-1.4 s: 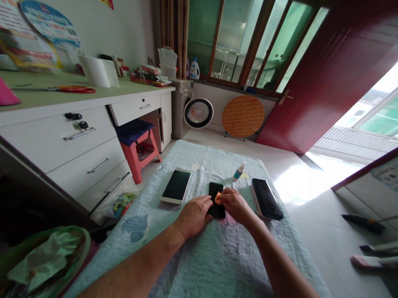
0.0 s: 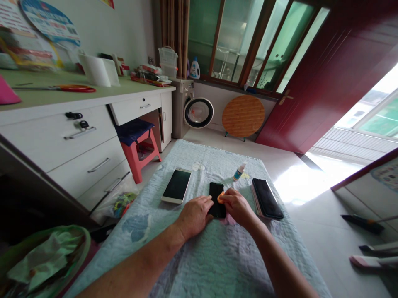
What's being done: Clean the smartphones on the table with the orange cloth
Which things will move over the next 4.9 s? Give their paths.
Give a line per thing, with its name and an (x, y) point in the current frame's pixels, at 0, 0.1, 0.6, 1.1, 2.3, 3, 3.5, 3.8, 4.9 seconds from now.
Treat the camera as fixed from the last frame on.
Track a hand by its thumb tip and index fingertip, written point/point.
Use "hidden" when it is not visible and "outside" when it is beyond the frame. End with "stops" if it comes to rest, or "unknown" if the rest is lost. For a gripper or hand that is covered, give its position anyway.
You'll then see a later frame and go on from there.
small orange cloth: (221, 198) (221, 203) (223, 198) (214, 188) (213, 183) (211, 199) (218, 196) (220, 189) (215, 192)
left hand: (210, 216)/(214, 205) (210, 216)/(214, 205) (210, 216)/(214, 205) (211, 216)/(216, 206) (212, 216)/(215, 205) (208, 215)/(213, 189) (209, 216)/(215, 191) (210, 217)/(216, 204) (211, 217)/(218, 205)
right hand: (225, 201)/(218, 203) (226, 206)/(219, 211) (226, 199)/(220, 201) (218, 189)/(212, 191) (216, 183)/(211, 185) (213, 200)/(207, 204) (222, 198)/(215, 200) (224, 192)/(217, 190) (219, 193)/(213, 195)

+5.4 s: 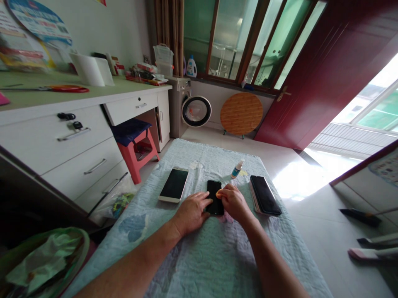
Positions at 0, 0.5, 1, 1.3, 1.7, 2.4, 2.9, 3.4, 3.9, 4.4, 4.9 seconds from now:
small orange cloth: (219, 195) (214, 210) (208, 204) (213, 196) (208, 207) (211, 193) (209, 203) (211, 183) (208, 205) (220, 213) (220, 213)
left hand: (208, 214)/(214, 201) (208, 214)/(212, 200) (206, 213)/(212, 191) (208, 214)/(212, 190) (211, 214)/(211, 189) (209, 214)/(211, 187) (211, 212)/(211, 186) (211, 213)/(211, 189) (209, 213)/(213, 189) (207, 210)/(213, 197) (205, 207)/(212, 197)
right hand: (223, 196)/(216, 198) (217, 210)/(215, 217) (212, 204)/(207, 209) (215, 197)/(211, 200) (210, 207)/(207, 212) (213, 195)/(209, 198) (212, 202)/(207, 206) (213, 183)/(210, 187) (211, 205)/(205, 210) (222, 214)/(218, 217) (208, 213)/(204, 210)

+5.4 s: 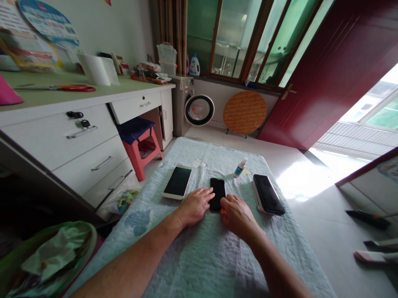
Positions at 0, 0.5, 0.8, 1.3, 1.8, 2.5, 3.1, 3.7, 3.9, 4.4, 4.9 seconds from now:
small orange cloth: (223, 210) (214, 209) (220, 210) (229, 208) (226, 201) (223, 180) (226, 208) (224, 179) (222, 177) (212, 176) (221, 176)
left hand: (208, 206)/(216, 195) (211, 210)/(216, 195) stops
right hand: (225, 211)/(223, 211) (215, 209)/(214, 210) (222, 209)/(221, 211) (231, 207)/(231, 209) (226, 198)/(227, 204) (224, 180)/(223, 183) (229, 211)/(227, 213) (223, 179)/(223, 181) (222, 178)/(221, 178) (213, 176)/(210, 176) (222, 177)/(219, 177)

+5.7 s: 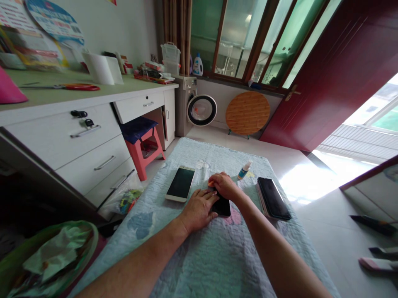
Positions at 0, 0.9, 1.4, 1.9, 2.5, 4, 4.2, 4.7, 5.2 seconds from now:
small orange cloth: (211, 184) (213, 192) (213, 182) (214, 198) (214, 208) (214, 204) (214, 210) (218, 195) (219, 181)
left hand: (217, 215)/(220, 199) (220, 217)/(220, 202) (219, 216)/(219, 202) (216, 213)/(215, 188) (216, 213)/(217, 185) (220, 210)/(215, 188) (220, 213)/(219, 190) (220, 211)/(214, 184) (219, 212)/(223, 204)
right hand: (215, 184)/(209, 185) (215, 191)/(210, 193) (215, 183)/(211, 185) (215, 198)/(211, 200) (214, 211)/(211, 212) (214, 207)/(212, 208) (216, 211)/(210, 213) (223, 195)/(215, 196) (224, 181)/(217, 181)

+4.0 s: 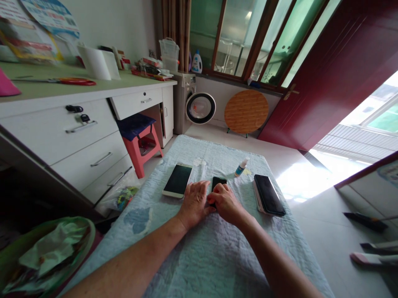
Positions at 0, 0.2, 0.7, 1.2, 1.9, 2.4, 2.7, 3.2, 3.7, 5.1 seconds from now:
small orange cloth: (211, 200) (210, 205) (215, 191) (216, 178) (218, 200) (220, 198) (225, 192) (224, 189) (224, 181) (215, 207)
left hand: (216, 206)/(211, 184) (216, 209)/(215, 186) (216, 207)/(211, 180) (215, 207)/(219, 200) (215, 204)/(219, 195) (212, 205)/(219, 199) (212, 206)/(219, 200) (213, 206)/(220, 200) (214, 208)/(219, 201) (215, 208)/(220, 194)
right hand: (211, 203)/(208, 204) (213, 206)/(206, 209) (219, 192)/(211, 192) (221, 178)/(214, 178) (221, 202)/(215, 204) (226, 200)/(218, 199) (231, 196)/(222, 193) (226, 190)/(222, 191) (225, 182)/(222, 184) (219, 208)/(216, 211)

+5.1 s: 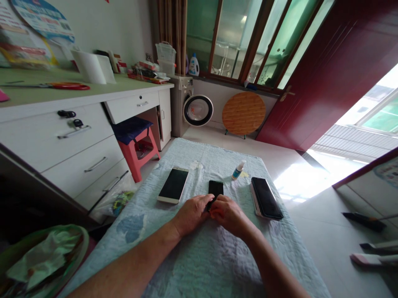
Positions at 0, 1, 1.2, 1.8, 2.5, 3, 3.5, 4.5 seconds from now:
small orange cloth: (212, 212) (210, 207) (213, 208) (220, 211) (217, 208) (220, 199) (222, 197) (221, 192)
left hand: (212, 213)/(217, 198) (211, 213)/(216, 203) (211, 213)/(216, 200) (208, 215)/(215, 207) stops
right hand: (215, 213)/(213, 216) (214, 208)/(212, 210) (210, 209)/(206, 210) (225, 214)/(221, 214) (221, 210)/(218, 211) (223, 201)/(222, 203) (225, 200)/(223, 202) (225, 197)/(219, 194)

